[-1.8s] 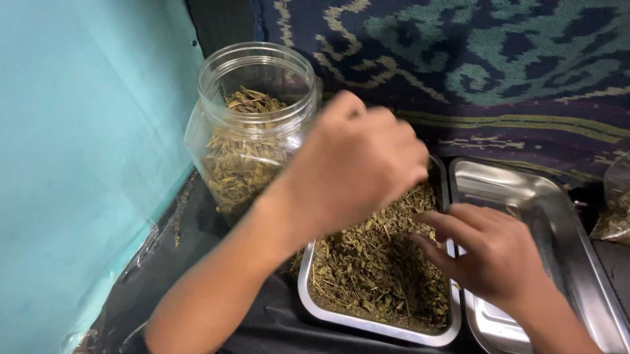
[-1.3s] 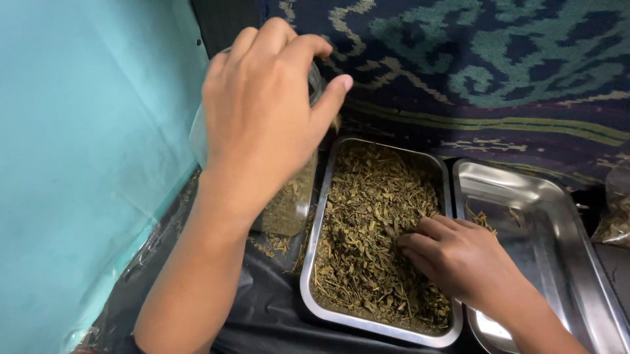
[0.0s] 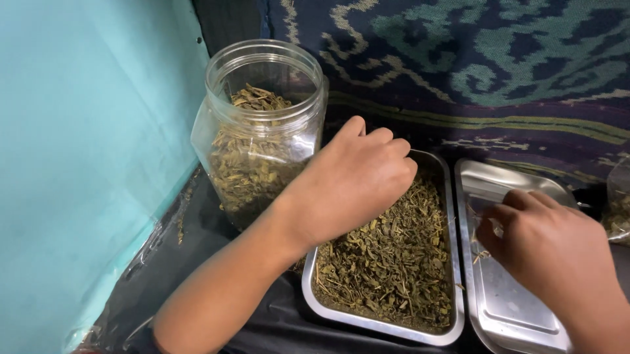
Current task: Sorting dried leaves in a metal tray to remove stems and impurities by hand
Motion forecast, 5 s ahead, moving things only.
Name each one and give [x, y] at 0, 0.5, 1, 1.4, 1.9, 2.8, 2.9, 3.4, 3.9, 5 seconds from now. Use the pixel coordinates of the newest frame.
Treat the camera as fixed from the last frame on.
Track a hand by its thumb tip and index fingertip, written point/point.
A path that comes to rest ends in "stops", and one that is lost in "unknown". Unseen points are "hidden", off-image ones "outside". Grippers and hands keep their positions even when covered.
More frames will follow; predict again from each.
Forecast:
left hand: [382, 163]/[381, 194] [360, 197]/[366, 191] [359, 189]/[359, 201] [362, 184]/[361, 206] [353, 203]/[353, 188] [365, 197]/[365, 212] [369, 193]/[367, 206] [358, 199]/[360, 214] [392, 154]/[386, 171] [396, 158]/[392, 161]
right hand: [487, 219]/[498, 233] [425, 267]/[419, 253] [426, 268]/[432, 255] [421, 264]/[433, 256] [423, 265]/[431, 252] [422, 267]/[431, 255] [422, 267]/[429, 252] [423, 269]/[432, 256] [422, 268]/[432, 257] [422, 269]/[426, 254]

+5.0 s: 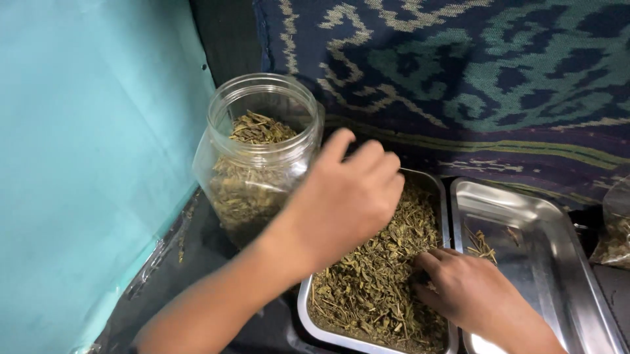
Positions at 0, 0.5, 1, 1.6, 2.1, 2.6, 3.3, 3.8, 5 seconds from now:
yellow-green dried leaf: hidden hidden hidden [414, 206] [281, 94] hidden hidden hidden hidden
left hand: [386, 188]/[383, 189] [342, 232]/[346, 230] [362, 217]/[362, 231] [408, 210]/[394, 209] [280, 106]/[270, 104] [362, 154]/[384, 155] [394, 230]/[391, 249] [396, 223]/[392, 236] [303, 86]/[298, 97]
right hand: [418, 290]/[421, 275] [415, 290]/[428, 280] [416, 290]/[426, 280] [417, 290]/[429, 279] [415, 291]/[425, 276] [416, 291]/[425, 277] [419, 292]/[428, 278] [419, 290]/[426, 277] [407, 272]/[406, 255]

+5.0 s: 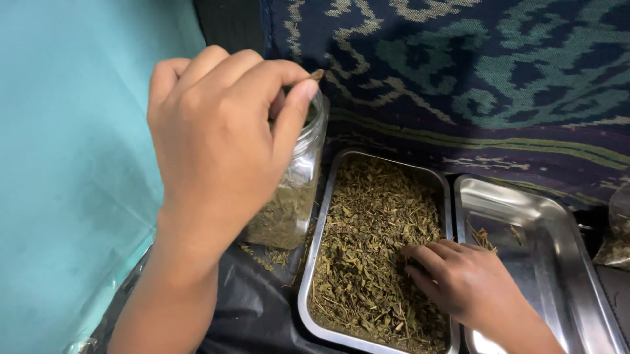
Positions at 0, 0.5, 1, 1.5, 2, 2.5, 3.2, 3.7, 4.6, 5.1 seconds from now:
brown dried leaf: [318, 75] [309, 105] hidden hidden hidden hidden hidden hidden hidden hidden
left hand: [309, 77]/[303, 88] [294, 99]/[284, 116] [397, 196]/[386, 206] [387, 235]/[379, 250] [399, 226]/[395, 237] [412, 149]/[394, 159] [276, 94]/[269, 115] [364, 137]/[357, 139] [375, 154]/[364, 152] [410, 222]/[403, 234]
right hand: [409, 271]/[408, 254] [411, 271]/[420, 268] [415, 268]/[419, 264] [415, 272]/[423, 266] [412, 272]/[432, 268] [409, 271]/[415, 263] [406, 274]/[407, 268] [394, 308]/[410, 290] [415, 259]/[409, 245] [413, 261]/[433, 262]

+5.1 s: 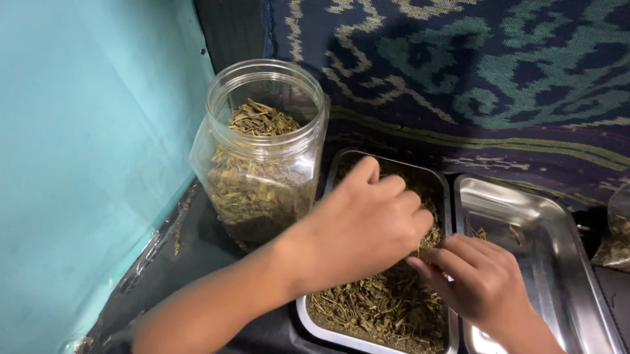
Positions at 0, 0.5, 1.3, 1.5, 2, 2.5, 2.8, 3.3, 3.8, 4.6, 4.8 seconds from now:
left hand: [410, 221]/[402, 234] [398, 223]/[392, 243] [280, 100]/[265, 93] [361, 144]/[345, 125] [403, 256]/[393, 235] [382, 233]/[374, 248] [392, 238]/[383, 253] [391, 243]/[386, 254] [405, 171]/[397, 175] [424, 228]/[412, 208] [421, 244]/[403, 237]
right hand: [411, 261]/[432, 262] [405, 261]/[434, 267] [402, 269]/[403, 257] [408, 264]/[406, 243] [410, 261]/[410, 239] [415, 259]/[409, 236] [411, 259]/[415, 243] [407, 262]/[425, 262] [407, 263]/[408, 254] [428, 250]/[426, 237] [431, 251]/[435, 248]

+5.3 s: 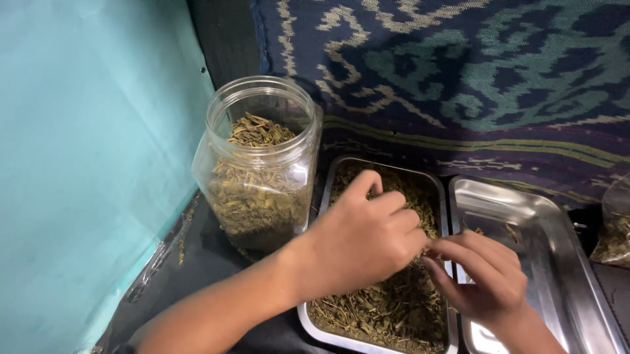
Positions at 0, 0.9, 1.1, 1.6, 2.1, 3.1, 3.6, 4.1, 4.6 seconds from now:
thin dried stem: hidden hidden [390, 279] [413, 261] [406, 260] hidden hidden hidden hidden
left hand: [410, 227]/[399, 245] [266, 103]/[259, 111] [312, 116]/[302, 109] [395, 265]/[384, 245] [399, 264]/[384, 251] [392, 238]/[385, 255] [391, 244]/[373, 246] [391, 260]/[374, 247] [387, 270]/[369, 253]
right hand: [426, 256]/[430, 246] [402, 294]/[402, 288] [400, 281]/[403, 275] [423, 267]/[431, 271] [415, 265]/[418, 263] [419, 260]/[427, 261] [477, 262]/[531, 280] [413, 273]/[416, 259] [465, 272]/[482, 269]

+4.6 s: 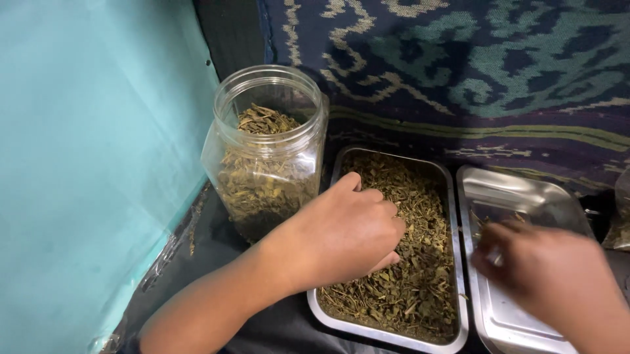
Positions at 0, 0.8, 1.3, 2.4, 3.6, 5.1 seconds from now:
left hand: [397, 256]/[379, 240] [395, 261]/[373, 245] [392, 258]/[377, 247] [386, 250]/[374, 269] [309, 93]/[299, 67] [384, 217]/[384, 230]
right hand: [475, 259]/[492, 256] [426, 305]/[431, 293] [408, 293]/[406, 242] [405, 290]/[420, 273] [403, 290]/[416, 271] [428, 246]/[416, 230]

